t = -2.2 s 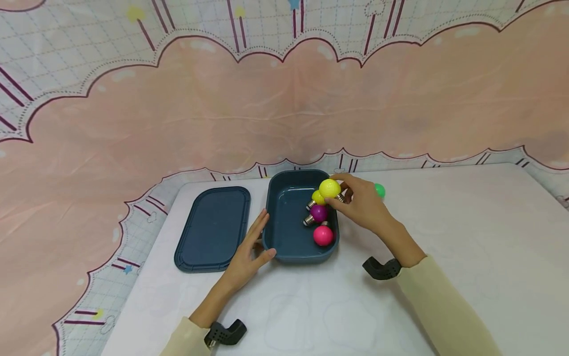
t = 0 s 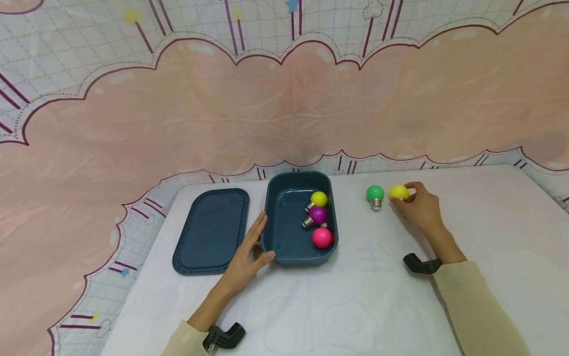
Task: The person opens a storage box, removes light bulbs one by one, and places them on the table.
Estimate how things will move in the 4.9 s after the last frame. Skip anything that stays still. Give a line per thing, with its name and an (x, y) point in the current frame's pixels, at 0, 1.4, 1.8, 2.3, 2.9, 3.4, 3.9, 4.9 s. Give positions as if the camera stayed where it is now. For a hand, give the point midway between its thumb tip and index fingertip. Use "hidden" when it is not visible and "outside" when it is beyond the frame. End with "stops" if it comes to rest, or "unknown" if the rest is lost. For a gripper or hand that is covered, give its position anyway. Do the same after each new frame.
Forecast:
right hand: (394, 193) (395, 193) (396, 194) (395, 193) (396, 192) (395, 180) (339, 188) (307, 234)

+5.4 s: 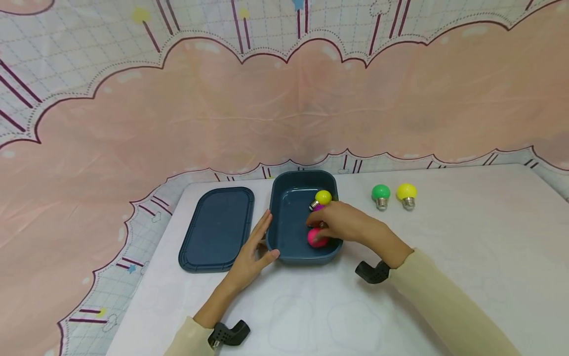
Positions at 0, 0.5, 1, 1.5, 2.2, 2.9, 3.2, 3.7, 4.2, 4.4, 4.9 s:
pink light bulb: (317, 237) (307, 242) (306, 244) (306, 228) (337, 205) (384, 180) (404, 176) (430, 178) (435, 185) (435, 188) (431, 192)
right hand: (304, 236) (297, 239) (299, 245) (299, 231) (330, 208) (378, 183) (398, 180) (425, 181) (430, 188) (431, 191) (426, 195)

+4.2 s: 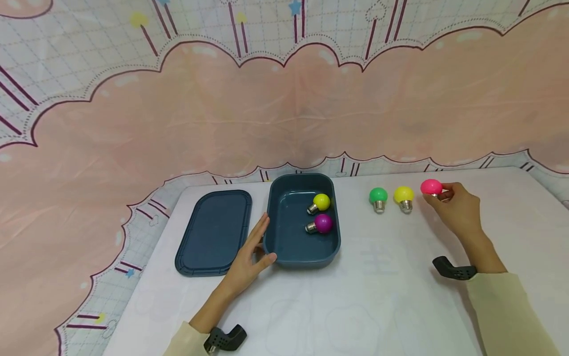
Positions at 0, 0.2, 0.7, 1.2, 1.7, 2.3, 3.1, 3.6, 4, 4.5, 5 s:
right hand: (427, 191) (428, 194) (424, 198) (423, 198) (423, 197) (432, 187) (382, 176) (345, 187) (319, 205) (307, 218) (307, 221)

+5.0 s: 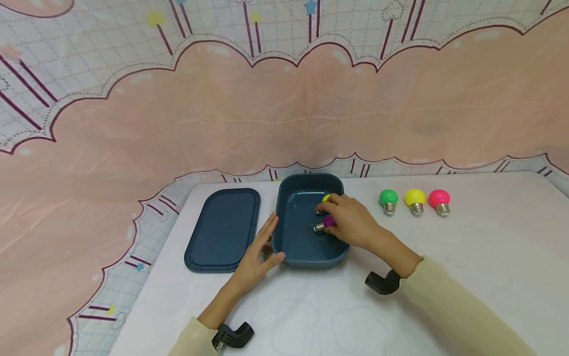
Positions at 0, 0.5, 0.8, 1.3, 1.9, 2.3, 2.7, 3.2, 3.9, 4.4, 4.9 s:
purple light bulb: (328, 223) (326, 221) (321, 218) (312, 221) (291, 228) (290, 228) (290, 228) (291, 228) (294, 215) (311, 198) (333, 189)
right hand: (315, 221) (314, 222) (311, 221) (299, 220) (288, 223) (284, 228) (282, 228) (283, 228) (287, 216) (305, 199) (327, 190)

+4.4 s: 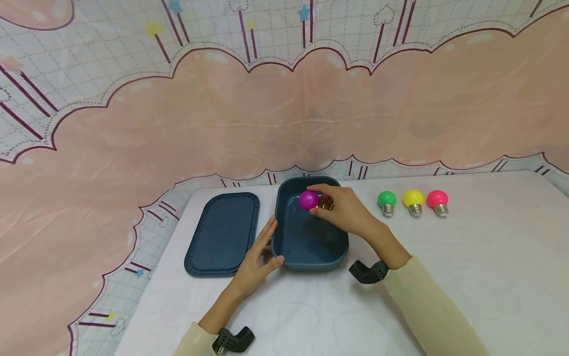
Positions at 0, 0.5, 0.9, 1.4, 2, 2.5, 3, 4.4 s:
purple light bulb: (309, 201) (331, 192) (350, 183) (375, 179) (416, 171) (437, 172) (452, 179) (464, 198)
right hand: (304, 202) (325, 193) (345, 185) (369, 180) (408, 171) (430, 171) (447, 177) (460, 195)

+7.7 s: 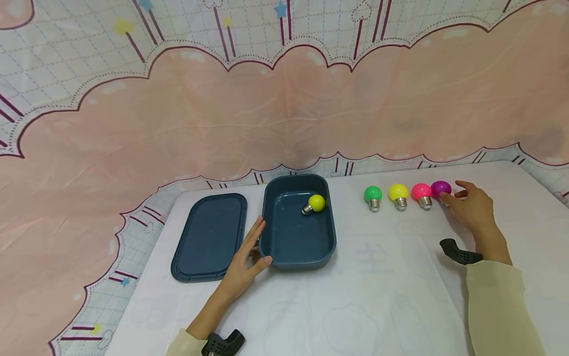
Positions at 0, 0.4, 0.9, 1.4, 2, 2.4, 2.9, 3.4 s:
small yellow light bulb: (316, 204) (316, 204) (316, 204) (316, 204) (316, 204) (316, 204) (311, 203) (303, 198)
right hand: (444, 188) (444, 187) (449, 181) (418, 168) (350, 171) (307, 188) (294, 199) (289, 199)

